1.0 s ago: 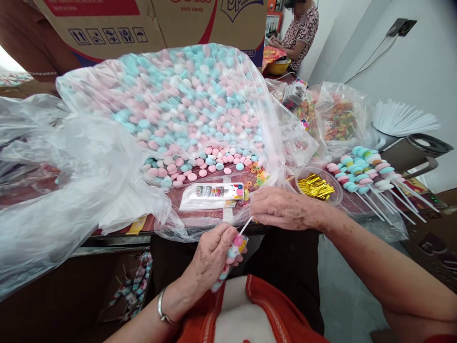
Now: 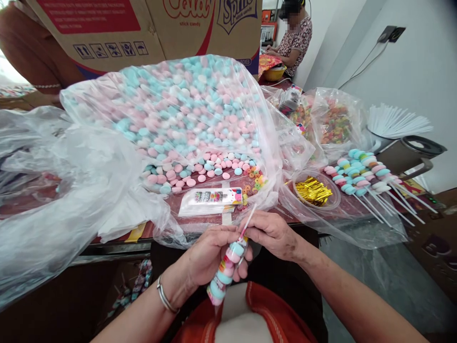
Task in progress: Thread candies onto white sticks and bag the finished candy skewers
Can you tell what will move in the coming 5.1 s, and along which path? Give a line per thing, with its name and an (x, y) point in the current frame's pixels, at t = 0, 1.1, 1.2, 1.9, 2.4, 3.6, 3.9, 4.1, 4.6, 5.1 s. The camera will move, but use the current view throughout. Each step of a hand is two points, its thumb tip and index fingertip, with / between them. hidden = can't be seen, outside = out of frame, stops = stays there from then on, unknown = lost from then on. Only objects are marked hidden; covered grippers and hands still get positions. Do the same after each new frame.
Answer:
wrapped candy skewer: (228, 264) (263, 228) (265, 228) (244, 256) (231, 286) (224, 230) (216, 230) (219, 227) (248, 190) (224, 184)
gold twist tie: hidden hidden hidden hidden (318, 170) (238, 200) (241, 193) (243, 189) (248, 180) (240, 175)
left hand: (243, 235)/(250, 245) (262, 237)/(264, 244) (260, 234)/(261, 243) (257, 240)/(256, 252) (246, 258)/(245, 268) (240, 204)/(235, 209) (241, 222)/(246, 221) (243, 219)/(248, 221) (248, 185)/(253, 183) (209, 159)/(232, 182)
right hand: (247, 234)/(239, 236) (277, 225)/(279, 232) (291, 206)/(287, 212) (313, 182)/(303, 182) (321, 173)/(314, 175) (244, 208)/(238, 209) unknown

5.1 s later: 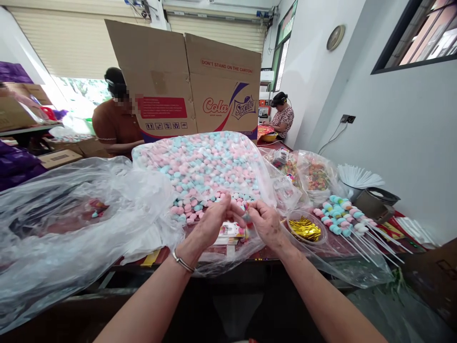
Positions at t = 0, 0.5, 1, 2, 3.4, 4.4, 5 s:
wrapped candy skewer: (236, 212) (192, 215) hidden hidden hidden hidden hidden
pastel candy skewer: hidden hidden hidden hidden (351, 214) (281, 213) (273, 222)
clear printed candy bag: (227, 230) (227, 230) (227, 230) (252, 217) (264, 215) (247, 223) (251, 224)
left hand: (229, 193)/(242, 211) (197, 220)/(194, 220) (198, 224)/(197, 224) (250, 219)/(248, 216) (256, 212)/(255, 220) (245, 216)/(244, 230) (250, 221)/(246, 230)
right hand: (249, 211)/(247, 217) (237, 237)/(233, 242) (259, 239)/(253, 243) (260, 219)/(257, 221) (342, 216)/(337, 216) (320, 226)/(309, 223) (307, 225)/(298, 225)

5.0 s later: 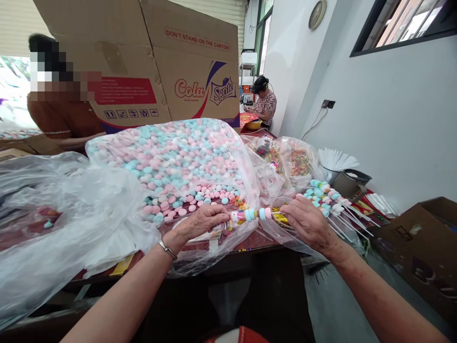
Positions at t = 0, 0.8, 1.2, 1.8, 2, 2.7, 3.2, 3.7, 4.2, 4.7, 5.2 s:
pastel candy skewer: (253, 214) (246, 218) (245, 221) (241, 219) (239, 223) (231, 210) (225, 217) (224, 209) (224, 198) (224, 196) (218, 202)
clear printed candy bag: (223, 223) (222, 228) (220, 231) (222, 223) (223, 227) (205, 195) (202, 202) (208, 193) (208, 182) (203, 183) (203, 186)
left hand: (230, 216)/(226, 225) (234, 233)/(234, 231) (238, 236)/(237, 234) (242, 235)/(246, 220) (243, 235)/(249, 218) (211, 191)/(210, 191) (211, 188)/(209, 196) (220, 185)/(221, 191) (214, 174)/(218, 180) (210, 174)/(210, 182) (210, 174)/(211, 184)
right hand: (287, 215)/(279, 215) (276, 208)/(277, 217) (272, 210)/(274, 221) (265, 215)/(267, 226) (259, 220)/(262, 229) (256, 224)/(251, 231) (246, 232)/(243, 240) (239, 223)/(236, 234) (240, 216)/(239, 227) (240, 212)/(238, 215) (232, 218)/(229, 219)

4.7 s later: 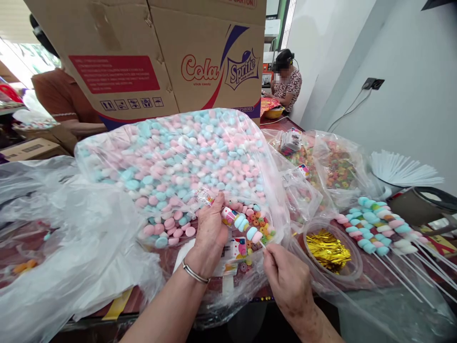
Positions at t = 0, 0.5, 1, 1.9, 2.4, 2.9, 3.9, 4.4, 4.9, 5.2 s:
pastel candy skewer: (243, 225) (236, 232) (239, 229) (235, 229) (241, 222) (235, 229) (233, 229) (247, 214) (238, 231) (238, 230)
clear printed candy bag: (216, 203) (216, 206) (219, 202) (214, 198) (221, 195) (214, 207) (215, 211) (232, 188) (221, 200) (219, 196)
left hand: (226, 190)/(226, 202) (225, 190)/(226, 203) (238, 198)/(237, 209) (227, 194)/(224, 198) (232, 196)/(235, 202) (219, 189)/(222, 201) (220, 190)/(227, 204) (243, 204)/(245, 202) (228, 190)/(230, 193) (237, 196)/(236, 200)
right hand: (267, 252)/(263, 253) (255, 258)/(250, 258) (252, 251)/(249, 260) (253, 255)/(247, 257) (259, 248)/(255, 253) (260, 249)/(256, 265) (251, 250)/(246, 265) (259, 239)/(252, 234) (254, 255)/(249, 273) (252, 251)/(246, 270)

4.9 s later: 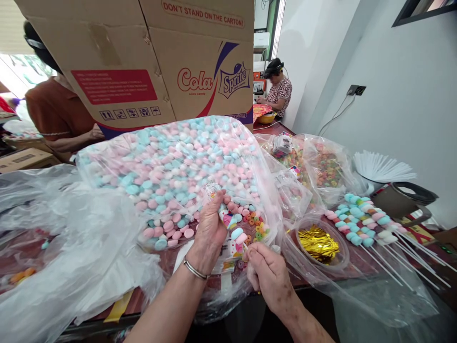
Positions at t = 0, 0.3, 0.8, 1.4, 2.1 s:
clear printed candy bag: (218, 200) (216, 196) (220, 205) (221, 206) (228, 206)
left hand: (224, 191)/(226, 194) (232, 196)/(232, 200) (231, 193)/(230, 203) (220, 190)/(226, 195) (233, 198)/(239, 205)
right hand: (250, 250)/(246, 267) (248, 246)/(243, 264) (254, 247)/(247, 251) (253, 251)/(247, 259) (252, 229)/(245, 229)

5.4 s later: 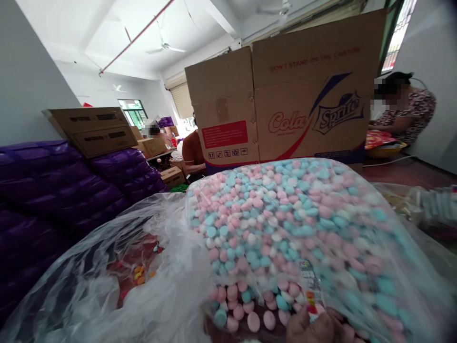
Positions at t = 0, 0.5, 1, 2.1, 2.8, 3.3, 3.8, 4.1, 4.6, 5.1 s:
clear printed candy bag: hidden (335, 325) (311, 296) (301, 317) (314, 304) (328, 308) (336, 329) outside outside outside

